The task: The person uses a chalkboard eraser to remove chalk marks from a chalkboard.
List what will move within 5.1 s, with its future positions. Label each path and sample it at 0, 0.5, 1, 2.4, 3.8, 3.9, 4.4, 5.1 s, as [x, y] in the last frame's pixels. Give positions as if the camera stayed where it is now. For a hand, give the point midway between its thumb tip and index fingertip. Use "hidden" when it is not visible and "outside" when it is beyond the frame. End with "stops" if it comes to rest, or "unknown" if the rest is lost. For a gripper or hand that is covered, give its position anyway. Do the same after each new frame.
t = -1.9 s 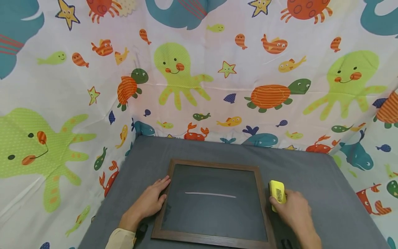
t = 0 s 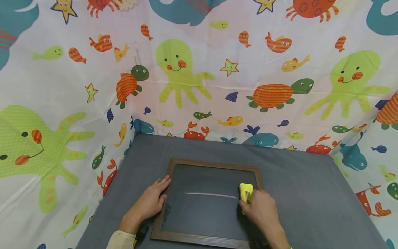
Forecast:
yellow chalkboard eraser: [247, 198] [240, 197] [233, 196] [215, 194] [198, 192] [196, 193] [190, 192] [184, 192]
right hand: [247, 201] [241, 201] [233, 200] [215, 197] [198, 196] [196, 196] [189, 195] [184, 194]

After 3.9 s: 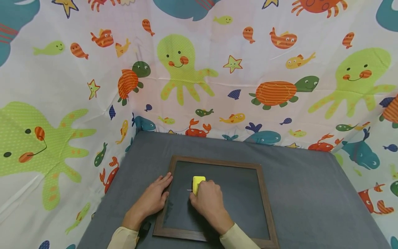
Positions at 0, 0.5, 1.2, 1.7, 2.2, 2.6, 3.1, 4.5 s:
yellow chalkboard eraser: [198, 190] [192, 190] [186, 189] [186, 190] [186, 190] [187, 190] [193, 190] [214, 191]
right hand: [198, 194] [191, 192] [186, 191] [185, 191] [186, 191] [188, 191] [192, 192] [215, 192]

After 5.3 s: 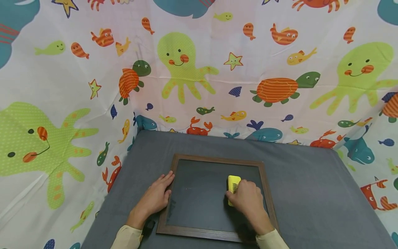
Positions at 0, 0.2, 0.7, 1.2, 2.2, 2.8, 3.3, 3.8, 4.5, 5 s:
yellow chalkboard eraser: [234, 190] [238, 191] [248, 192] [254, 194] [248, 192] [237, 191] [226, 190] [216, 190] [206, 189] [197, 189]
right hand: [235, 191] [238, 192] [248, 194] [253, 195] [247, 194] [237, 194] [226, 193] [216, 193] [205, 192] [196, 191]

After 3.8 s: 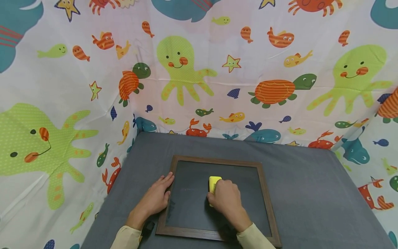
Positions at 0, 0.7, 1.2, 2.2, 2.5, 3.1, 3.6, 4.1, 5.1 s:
yellow chalkboard eraser: [215, 190] [205, 190] [196, 190] [185, 189] [184, 190] [189, 189] [195, 189] [202, 189] [221, 189]
right hand: [215, 193] [204, 193] [195, 191] [184, 191] [184, 190] [189, 190] [195, 190] [203, 191] [222, 190]

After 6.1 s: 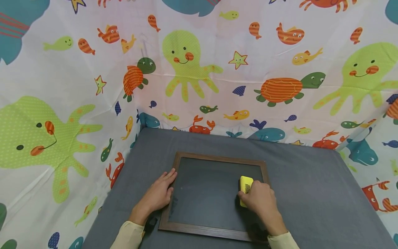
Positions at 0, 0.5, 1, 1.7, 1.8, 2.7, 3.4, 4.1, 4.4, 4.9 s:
yellow chalkboard eraser: [246, 191] [254, 193] [253, 193] [249, 195] [249, 195] [231, 194] [214, 192] [197, 192] [194, 191] [191, 190]
right hand: [246, 192] [253, 194] [253, 195] [249, 198] [248, 197] [231, 197] [213, 196] [196, 196] [193, 195] [189, 192]

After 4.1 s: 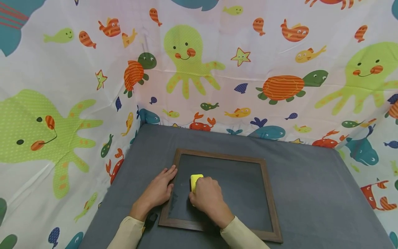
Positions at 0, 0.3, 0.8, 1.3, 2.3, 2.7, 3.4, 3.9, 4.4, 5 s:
yellow chalkboard eraser: [197, 189] [194, 188] [191, 187] [186, 182] [186, 175] [197, 175] [219, 178] [233, 180] [248, 183] [258, 187]
right hand: [196, 193] [193, 192] [190, 190] [185, 183] [186, 174] [197, 174] [219, 178] [234, 181] [248, 184] [258, 187]

